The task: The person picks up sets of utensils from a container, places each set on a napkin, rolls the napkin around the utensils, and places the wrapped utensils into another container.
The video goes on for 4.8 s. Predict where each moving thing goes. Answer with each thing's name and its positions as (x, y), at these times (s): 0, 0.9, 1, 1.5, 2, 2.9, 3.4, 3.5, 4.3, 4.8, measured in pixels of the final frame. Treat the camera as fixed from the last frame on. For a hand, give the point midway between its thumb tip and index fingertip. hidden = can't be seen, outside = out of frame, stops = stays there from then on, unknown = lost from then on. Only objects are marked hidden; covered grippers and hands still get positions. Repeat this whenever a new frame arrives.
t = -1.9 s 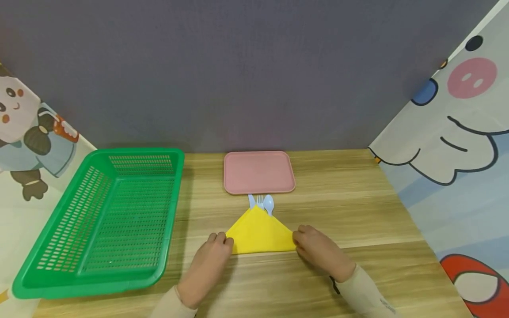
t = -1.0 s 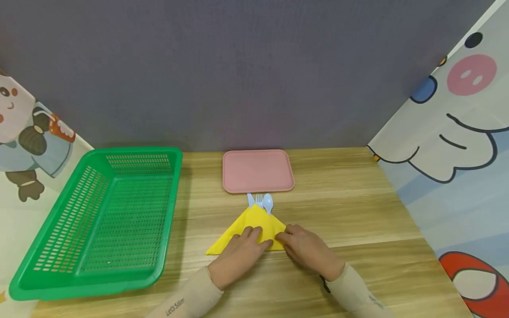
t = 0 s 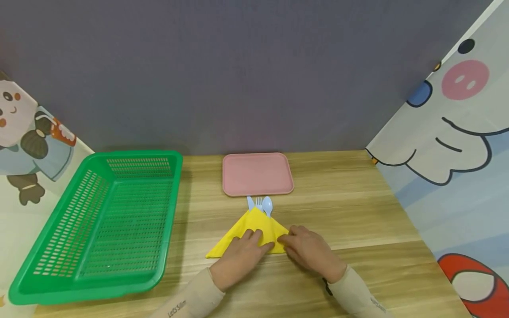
left hand: (267, 251) (268, 251) (268, 251) (268, 250) (268, 251) (268, 252) (265, 252) (265, 251) (263, 252) (259, 257)
right hand: (285, 247) (299, 249) (299, 249) (295, 247) (293, 244) (280, 242) (277, 242) (276, 242) (270, 239) (267, 242)

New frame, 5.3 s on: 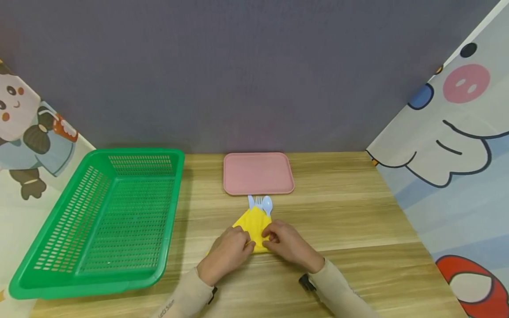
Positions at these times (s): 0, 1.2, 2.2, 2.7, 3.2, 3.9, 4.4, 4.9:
left hand: (250, 250) (247, 251) (234, 245) (237, 248) (244, 246) (257, 246) (261, 254) (261, 252)
right hand: (265, 243) (257, 243) (251, 243) (252, 243) (250, 242) (259, 243) (264, 241) (262, 232)

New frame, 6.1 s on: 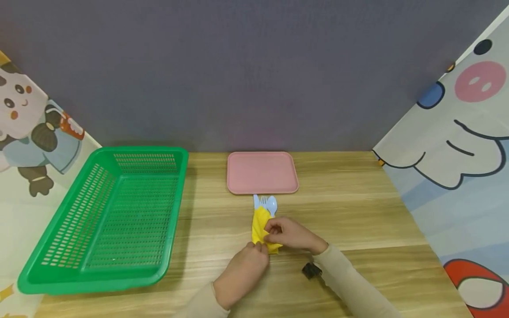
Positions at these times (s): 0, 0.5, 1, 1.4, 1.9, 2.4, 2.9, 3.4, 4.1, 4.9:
yellow napkin with light blue plastic cutlery: (263, 224) (264, 226) (265, 226) (265, 226) (266, 226) (266, 227) (266, 229) (268, 228) (257, 222) (246, 220)
left hand: (262, 256) (263, 256) (263, 259) (262, 259) (260, 240) (260, 240) (270, 249) (272, 243) (259, 239) (254, 238)
right hand: (267, 240) (273, 240) (278, 245) (280, 246) (279, 246) (280, 246) (282, 248) (282, 249) (272, 246) (265, 248)

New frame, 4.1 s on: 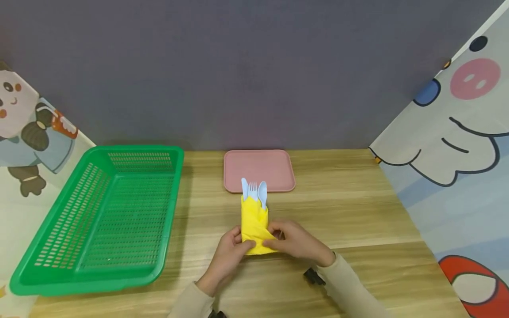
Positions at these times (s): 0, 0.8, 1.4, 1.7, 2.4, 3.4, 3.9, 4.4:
yellow napkin with light blue plastic cutlery: (254, 221) (243, 219) (238, 219) (236, 220) (231, 212) stops
left hand: (256, 238) (251, 237) (246, 238) (244, 239) (243, 228) (244, 230) (242, 233) (240, 233)
right hand: (270, 245) (262, 248) (260, 248) (260, 247) (252, 237) stops

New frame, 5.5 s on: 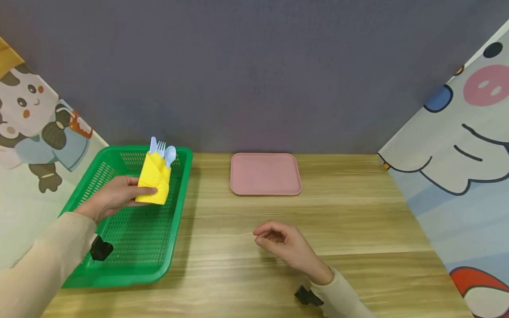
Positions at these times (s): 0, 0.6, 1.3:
yellow napkin with light blue plastic cutlery: (157, 174) (163, 198) (163, 202)
left hand: (155, 191) (162, 214) (156, 220)

